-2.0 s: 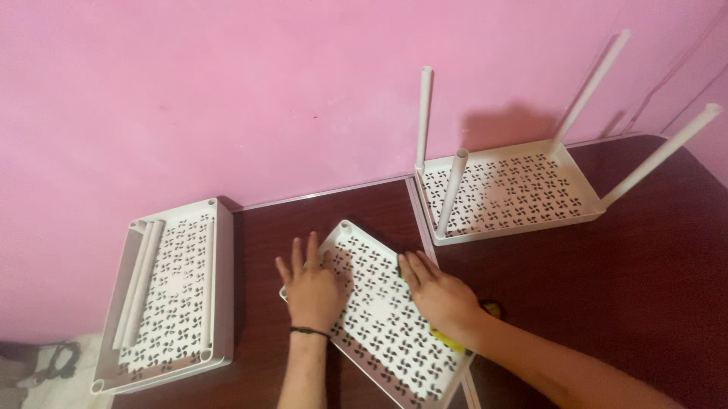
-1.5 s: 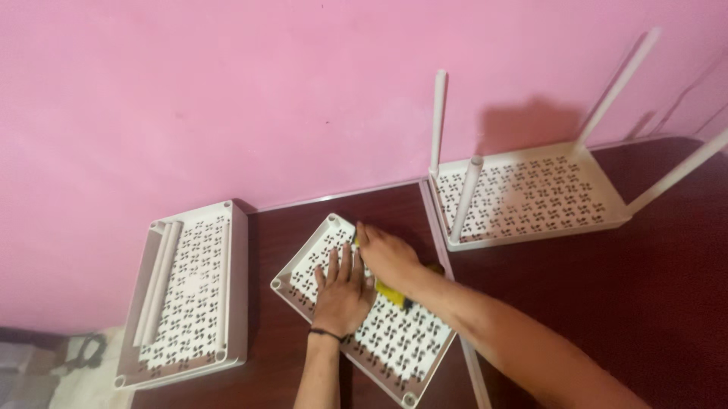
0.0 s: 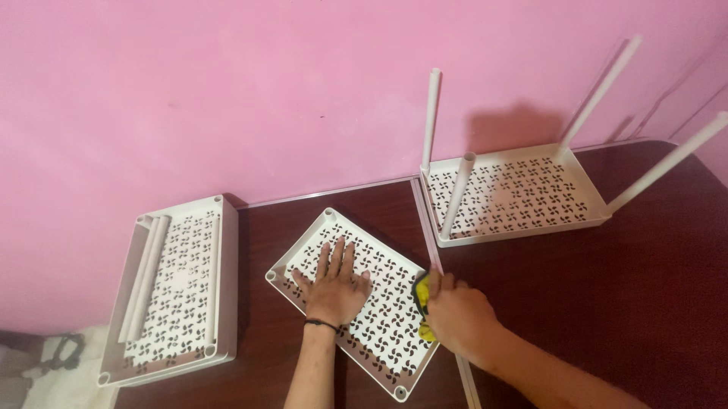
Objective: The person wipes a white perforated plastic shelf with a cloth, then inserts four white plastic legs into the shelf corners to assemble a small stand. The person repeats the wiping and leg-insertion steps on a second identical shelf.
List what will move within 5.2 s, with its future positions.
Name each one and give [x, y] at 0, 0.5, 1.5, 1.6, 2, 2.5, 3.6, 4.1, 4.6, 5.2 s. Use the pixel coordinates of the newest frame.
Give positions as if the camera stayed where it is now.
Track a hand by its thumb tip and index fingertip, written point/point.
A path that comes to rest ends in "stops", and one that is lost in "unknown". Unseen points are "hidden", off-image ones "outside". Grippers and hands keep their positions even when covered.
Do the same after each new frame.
white perforated plastic shelf: [362, 301] [366, 308] [372, 319] [365, 325] [355, 319] [360, 319] [369, 331] [370, 335] [371, 333] [355, 301]
yellow cloth with dark trim: [425, 307] [443, 289] [451, 268] [443, 265] [422, 252] [418, 246] [399, 259] [398, 259] [406, 253] [398, 231]
left hand: [365, 278]/[349, 247] [367, 293]/[336, 271] [384, 288]/[360, 245] [376, 284]/[350, 244] [361, 277]/[335, 241] [357, 277]/[329, 243] [353, 274]/[344, 246] [353, 272]/[345, 247] [353, 274]/[346, 246] [310, 299]/[288, 274]
right hand: [433, 316]/[443, 278] [453, 294]/[440, 266] [405, 254]/[413, 243] [402, 246]/[404, 231] [377, 234]/[380, 229] [376, 234]/[371, 216] [376, 235]/[372, 225] [365, 232]/[371, 233] [361, 241]/[375, 228] [350, 212]/[351, 205]

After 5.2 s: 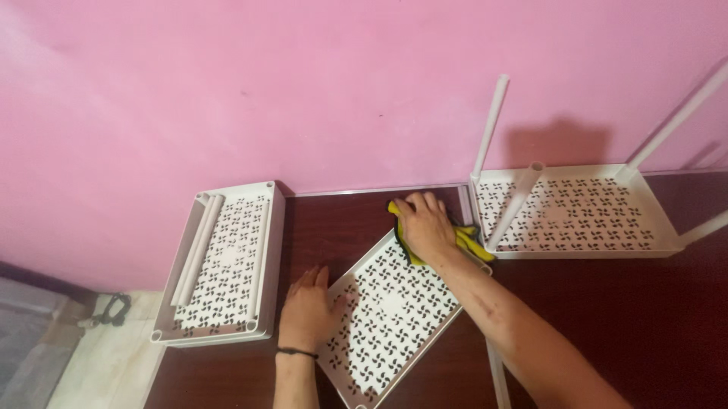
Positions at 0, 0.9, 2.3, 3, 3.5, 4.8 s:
white perforated plastic shelf: [391, 304] [391, 298] [394, 287] stops
yellow cloth with dark trim: [444, 239] [430, 237] [424, 234] [433, 232] [401, 246] [404, 256]
left hand: [347, 296]/[326, 269] [329, 298]/[300, 271] [306, 297]/[302, 277] [305, 296]/[302, 277] [304, 297]/[301, 278] [309, 291]/[300, 277]
right hand: [396, 213]/[396, 206] [383, 254]/[376, 221] [363, 258]/[369, 218] [382, 243]/[380, 210] [360, 266]/[354, 253] [369, 290]/[334, 257]

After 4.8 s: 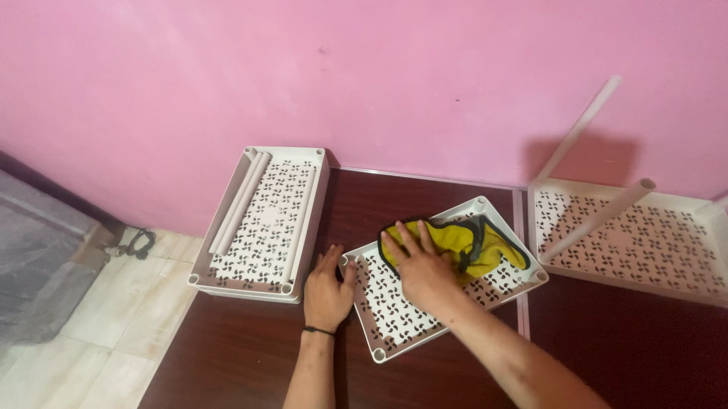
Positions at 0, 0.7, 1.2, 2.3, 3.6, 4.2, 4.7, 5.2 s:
white perforated plastic shelf: [435, 276] [437, 283] [436, 284] [439, 291] [428, 284] [440, 344] [427, 338] [428, 318]
yellow cloth with dark trim: [457, 245] [471, 239] [458, 249] [473, 256] [449, 247] [425, 275] [429, 292] [411, 267]
left hand: [350, 262]/[341, 247] [345, 265]/[340, 249] [343, 264]/[339, 249] [340, 270]/[336, 254] [332, 278]/[336, 260] [385, 290]/[377, 265] [370, 282]/[371, 255] [359, 273]/[356, 247]
right hand: [415, 273]/[383, 233] [452, 256]/[415, 217] [388, 271]/[388, 231] [399, 260]/[415, 222] [447, 241]/[456, 205] [415, 236]/[396, 218] [419, 267]/[414, 233] [400, 248]/[357, 232]

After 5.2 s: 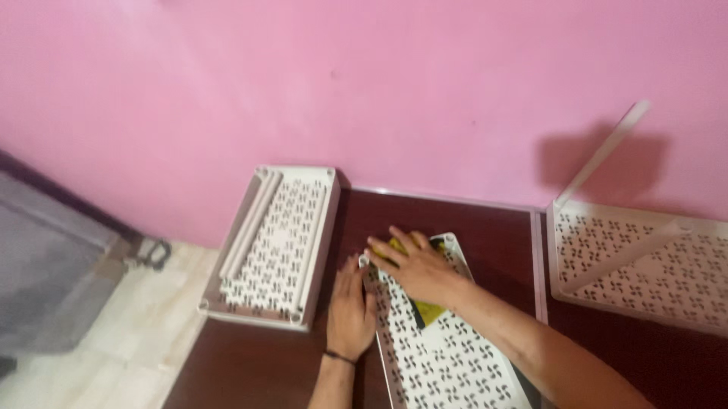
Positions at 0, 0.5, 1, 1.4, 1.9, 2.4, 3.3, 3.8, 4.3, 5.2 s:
white perforated plastic shelf: [439, 344] [429, 343] [431, 337] [437, 332] [430, 327] [436, 344] stops
yellow cloth with dark trim: [421, 290] [409, 281] [432, 281] [427, 270] [419, 269] [422, 296] [445, 332] [433, 302] [438, 318] [436, 319]
left hand: [368, 295]/[365, 268] [362, 285]/[360, 261] [364, 283]/[365, 271] [372, 283]/[366, 269] [376, 281]/[360, 256] [363, 280]/[354, 272] [382, 282]/[361, 263] [419, 292]/[411, 260] stops
right hand: [409, 269]/[366, 253] [390, 255]/[369, 237] [436, 248]/[439, 222] [422, 247]/[416, 224] [413, 243]/[404, 223] [426, 263]/[428, 241] [456, 313]/[452, 279] [433, 271]/[435, 232] [440, 279]/[445, 242] [433, 284]/[446, 245]

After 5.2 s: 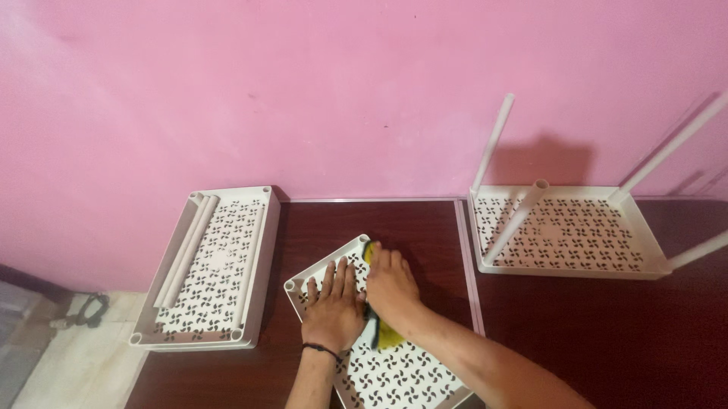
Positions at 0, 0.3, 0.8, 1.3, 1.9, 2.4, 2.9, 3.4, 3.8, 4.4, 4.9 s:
white perforated plastic shelf: [380, 336] [378, 334] [377, 336] [375, 335] [374, 335] [369, 310] [366, 310] [368, 312] [366, 317] [370, 318] [382, 328]
yellow cloth with dark trim: [381, 315] [393, 335] [400, 341] [383, 309] [419, 359] [398, 306] [402, 323] [415, 339] [420, 364] [400, 334] [389, 293]
left hand: [360, 293]/[349, 263] [360, 294]/[347, 264] [363, 295]/[346, 265] [361, 297]/[346, 265] [367, 304]/[346, 266] [367, 277]/[344, 243] [370, 276]/[349, 242] [371, 278]/[349, 244] [370, 278]/[350, 244] [369, 283]/[350, 249] [368, 297]/[356, 256]
right hand: [374, 282]/[381, 244] [396, 292]/[388, 257] [375, 296]/[387, 260] [369, 268]/[362, 227] [417, 317]/[403, 286] [386, 258]/[379, 230] [393, 268]/[388, 237] [412, 288]/[401, 253] [449, 358]/[446, 346] [398, 286]/[394, 260] [369, 242]/[359, 224]

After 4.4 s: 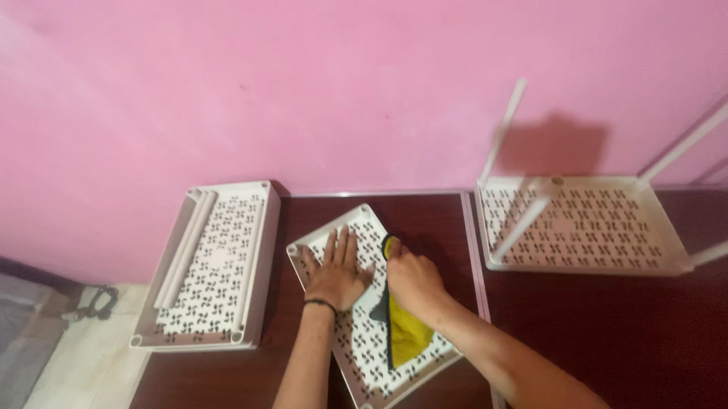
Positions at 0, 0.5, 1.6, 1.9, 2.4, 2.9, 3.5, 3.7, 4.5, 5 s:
white perforated plastic shelf: [373, 302] [386, 312] [386, 311] [389, 311] [395, 308] [396, 302] [380, 277] [343, 229] [396, 225] [371, 225]
yellow cloth with dark trim: [404, 318] [393, 277] [366, 290] [366, 288] [371, 286] [380, 257] [367, 222] [369, 234] [370, 276] [404, 251]
left hand: [372, 268]/[352, 233] [371, 282]/[358, 241] [316, 278]/[302, 255] [317, 278]/[305, 254] [325, 271]/[310, 250] [327, 268]/[310, 250] [300, 245]/[276, 224] [277, 260]/[258, 227] [351, 310]/[338, 242] [334, 299]/[325, 237]
right hand: [401, 271]/[397, 244] [372, 226]/[361, 208] [312, 255]/[310, 249] [315, 246]/[327, 238] [324, 245]/[331, 236] [372, 206]/[393, 202] [393, 168]/[394, 154] [411, 173]/[406, 142] [371, 264]/[365, 246] [351, 281]/[340, 260]

